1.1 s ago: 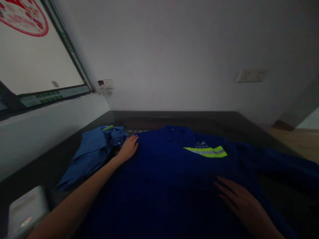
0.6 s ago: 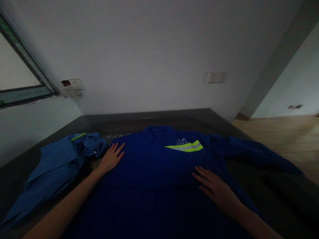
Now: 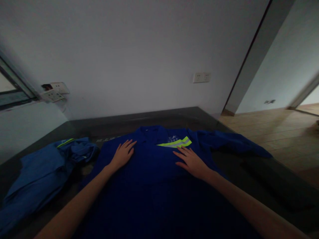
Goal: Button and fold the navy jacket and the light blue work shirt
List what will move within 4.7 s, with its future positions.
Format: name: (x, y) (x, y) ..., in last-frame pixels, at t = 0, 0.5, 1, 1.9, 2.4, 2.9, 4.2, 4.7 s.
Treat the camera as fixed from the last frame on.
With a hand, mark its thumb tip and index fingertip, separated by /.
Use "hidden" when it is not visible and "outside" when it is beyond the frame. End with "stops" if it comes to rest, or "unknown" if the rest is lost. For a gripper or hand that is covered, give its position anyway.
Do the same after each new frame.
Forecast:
navy jacket: (154, 181) (154, 181) (154, 181) (163, 164) (160, 163) (159, 163) (156, 165) (157, 165)
left hand: (133, 149)/(136, 143) (134, 150)/(137, 143) (169, 134)/(168, 130) (164, 131)/(162, 126) (161, 131)/(160, 127) (160, 130)/(159, 124) (161, 128)/(156, 122) (162, 128)/(160, 119)
right hand: (176, 164)/(174, 153) (179, 162)/(176, 150) (188, 133)/(185, 130) (181, 129)/(180, 127) (170, 128)/(171, 129) stops

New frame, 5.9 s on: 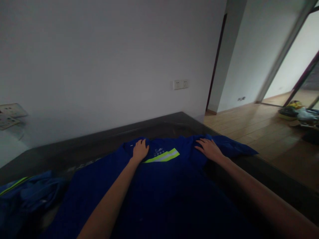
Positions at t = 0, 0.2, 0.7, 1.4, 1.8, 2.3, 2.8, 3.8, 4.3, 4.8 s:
left hand: (147, 145)/(145, 139) (154, 149)/(149, 143) (148, 159)/(147, 152) (149, 161)/(147, 153) (149, 161)/(147, 153) (146, 158)/(143, 149) (140, 159)/(140, 149) (142, 161)/(140, 149) (141, 160)/(139, 148) (141, 158)/(139, 148)
right hand: (196, 146)/(196, 141) (197, 149)/(196, 144) (158, 144)/(155, 139) (141, 140)/(141, 140) (141, 132)/(140, 133) (134, 137)/(133, 137) (118, 146)/(123, 144) (118, 145)/(122, 142) (117, 142)/(123, 141) (115, 157)/(117, 149)

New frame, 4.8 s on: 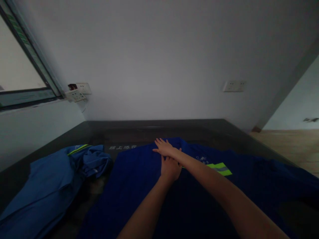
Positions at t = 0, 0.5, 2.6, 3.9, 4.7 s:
navy jacket: (175, 191) (175, 191) (203, 219) (185, 217) (194, 223)
left hand: (182, 161)/(181, 149) (181, 161)/(182, 155) (216, 162)/(217, 158) (182, 174)/(186, 164) (136, 175)/(134, 160)
right hand: (153, 150)/(153, 142) (166, 140)/(164, 134) (259, 160)/(250, 151) (218, 200)/(203, 179) (273, 204)/(268, 200)

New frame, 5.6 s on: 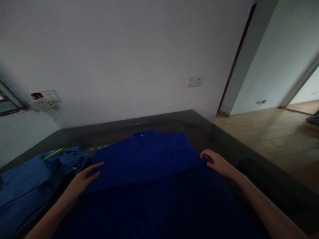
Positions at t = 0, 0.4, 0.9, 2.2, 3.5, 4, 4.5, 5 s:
navy jacket: (152, 185) (152, 181) (152, 181) (150, 180) (149, 183) (149, 183) (147, 178) (147, 186)
left hand: (102, 170)/(103, 163) (105, 178)/(106, 172) (105, 179)/(107, 172) (101, 174)/(103, 168) (107, 179)/(109, 170) stops
right hand: (210, 163)/(201, 160) (203, 148)/(195, 147) (177, 146)/(180, 140) (201, 154)/(199, 153) (186, 140)/(191, 143) (189, 135)/(192, 136) (184, 134)/(186, 136) (191, 128)/(190, 129)

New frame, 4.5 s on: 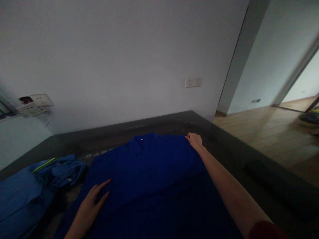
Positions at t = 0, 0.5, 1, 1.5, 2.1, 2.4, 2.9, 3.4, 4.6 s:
navy jacket: (151, 186) (151, 195) (151, 195) (151, 195) (151, 195) (151, 195) (151, 195) (151, 195) (153, 192)
left hand: (107, 191)/(110, 181) (107, 191)/(109, 180) (107, 191)/(109, 180) (101, 190)/(103, 180) (103, 196)/(106, 188) (115, 188)/(117, 177) (120, 190)/(121, 173) (120, 190)/(121, 174) (97, 164)/(93, 168)
right hand: (186, 136)/(189, 139) (194, 130)/(192, 132) (184, 144)/(186, 139) (182, 144)/(184, 138) (181, 144)/(182, 138) (179, 144)/(179, 138) (180, 147)/(179, 140) unknown

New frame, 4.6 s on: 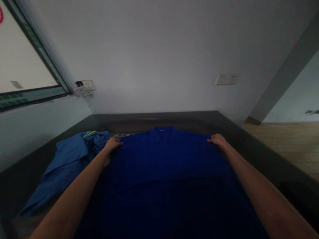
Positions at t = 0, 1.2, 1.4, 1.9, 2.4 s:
left hand: (123, 143)/(120, 146) (129, 142)/(128, 137) (129, 142)/(127, 137) (110, 140)/(113, 138) (63, 204)/(64, 207)
right hand: (204, 137)/(209, 141) (198, 140)/(199, 135) (197, 140)/(198, 135) (197, 140)/(199, 135) (188, 139)/(186, 137)

